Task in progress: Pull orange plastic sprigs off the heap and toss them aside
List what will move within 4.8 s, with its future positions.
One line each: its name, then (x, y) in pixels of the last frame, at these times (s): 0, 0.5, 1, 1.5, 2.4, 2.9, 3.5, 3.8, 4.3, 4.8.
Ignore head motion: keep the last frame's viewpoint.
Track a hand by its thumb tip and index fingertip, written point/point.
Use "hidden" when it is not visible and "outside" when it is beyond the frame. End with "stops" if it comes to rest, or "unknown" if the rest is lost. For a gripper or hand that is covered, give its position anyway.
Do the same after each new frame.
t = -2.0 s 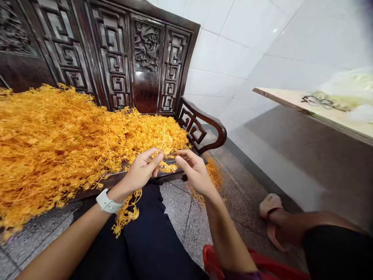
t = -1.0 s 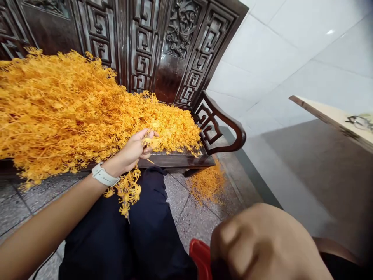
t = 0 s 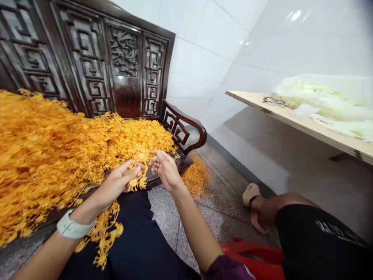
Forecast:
orange plastic branch with sprigs: (121, 198) (149, 180) (159, 190) (116, 198) (126, 200) (130, 201) (117, 201) (130, 194) (118, 184) (106, 175)
small orange plastic sprig: hidden hidden (224, 159) (180, 113) hidden hidden hidden hidden hidden hidden
small orange plastic sprig: hidden hidden hidden hidden hidden hidden hidden (167, 157) (198, 152) (260, 242)
left hand: (144, 165)/(144, 163) (167, 177)/(158, 177) (172, 180)/(164, 188) (140, 166)/(135, 173) (145, 171)/(142, 183) (149, 172)/(140, 184) (135, 167)/(130, 178) (143, 171)/(138, 184) unknown
right hand: (158, 151)/(153, 152) (188, 154)/(186, 155) (227, 154)/(226, 155) (176, 119)/(168, 134) (152, 152)/(153, 147) (158, 148)/(160, 147) (154, 151)/(150, 153) (169, 148)/(165, 152) (202, 143)/(199, 151) (265, 233)/(234, 237)

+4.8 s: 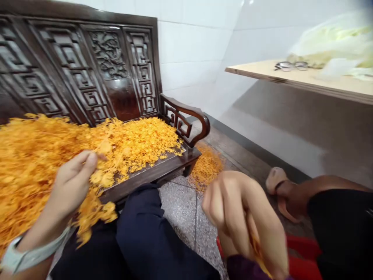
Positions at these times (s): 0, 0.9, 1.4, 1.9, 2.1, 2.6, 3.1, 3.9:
orange plastic branch with sprigs: (96, 187) (121, 182) (130, 165) (110, 180) (115, 183) (135, 173) (135, 179) (141, 179)
small orange plastic sprig: hidden hidden (149, 181) (179, 97) (108, 37) hidden hidden hidden
left hand: (95, 158)/(102, 161) (131, 154)/(135, 160) (117, 157)/(124, 157) (114, 147)/(118, 151) (124, 152)/(122, 158) (137, 158)/(142, 159) (137, 159)/(140, 161) (143, 163)/(142, 169)
right hand: (257, 239)/(231, 241) (145, 147)/(141, 147) (150, 181)/(153, 183) (161, 149)/(152, 157) (146, 146)/(143, 141) (147, 157)/(147, 150) (141, 170)/(141, 168) (144, 178)/(144, 181)

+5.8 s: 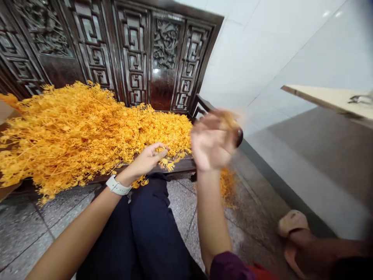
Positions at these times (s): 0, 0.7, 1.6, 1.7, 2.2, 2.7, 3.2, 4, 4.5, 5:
orange plastic branch with sprigs: (157, 163) (160, 159) (137, 152) (135, 158) (189, 142) (195, 148) (175, 155) (129, 132) (139, 144) (144, 149)
small orange plastic sprig: hidden (167, 153) (235, 81) (200, 38) hidden hidden hidden hidden hidden hidden
left hand: (172, 150)/(170, 151) (170, 162)/(174, 141) (142, 129)/(143, 137) (143, 129)/(143, 138) (181, 139)/(179, 143) (198, 142)/(195, 145) (189, 144)/(181, 149) (137, 118)/(135, 123) (147, 128)/(144, 134) (155, 137)/(152, 141)

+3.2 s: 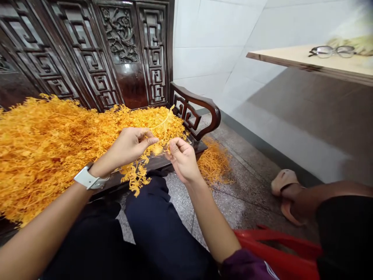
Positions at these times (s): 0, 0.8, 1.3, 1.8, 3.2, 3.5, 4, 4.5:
orange plastic branch with sprigs: (146, 154) (101, 141) (117, 150) (121, 154) (131, 156) (130, 158) (125, 155) (117, 155)
left hand: (158, 139)/(152, 146) (106, 124)/(105, 130) (121, 132)/(119, 139) (131, 139)/(129, 144) (141, 142)/(137, 146) (141, 147)/(136, 152) (129, 142)/(127, 146) (124, 141)/(121, 145)
right hand: (169, 142)/(169, 149) (189, 265)/(187, 247) (133, 144)/(128, 148) (129, 147)/(134, 155) (144, 135)/(142, 138) (145, 132)/(147, 134) (139, 154)/(141, 155) (143, 139)/(134, 134)

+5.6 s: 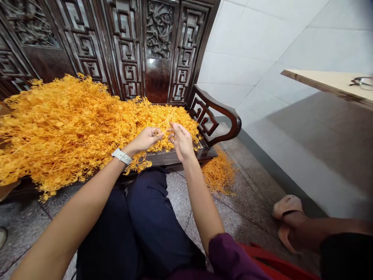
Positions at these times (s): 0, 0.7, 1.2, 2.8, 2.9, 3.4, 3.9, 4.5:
orange plastic branch with sprigs: (149, 148) (148, 141) (137, 144) (143, 134) (144, 135) (149, 143) (143, 135) (155, 140)
left hand: (168, 137)/(159, 140) (158, 124)/(153, 130) (144, 123)/(142, 128) (137, 106)/(142, 112) (141, 108)/(146, 114) (144, 112)/(145, 113) (138, 116)/(141, 117) (151, 113)/(156, 115)
right hand: (174, 124)/(170, 123) (168, 152)/(169, 165) unknown

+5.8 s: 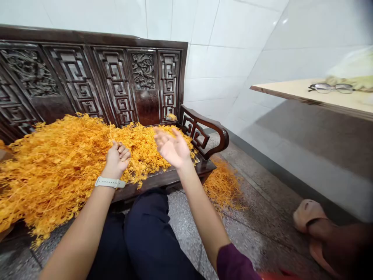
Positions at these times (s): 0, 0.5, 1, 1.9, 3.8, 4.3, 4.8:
orange plastic branch with sprigs: (125, 157) (130, 151) (128, 162) (111, 156) (148, 168) (152, 178) hidden
left hand: (119, 141)/(119, 146) (126, 139)/(124, 144) (122, 141)/(120, 146) (105, 146)/(107, 151) (153, 172)/(150, 172) unknown
right hand: (177, 157)/(167, 158) (149, 166)/(150, 160) (155, 178)/(156, 183) (209, 241)/(197, 236) (158, 155)/(160, 156) (163, 153)/(165, 155) (176, 156)/(178, 159)

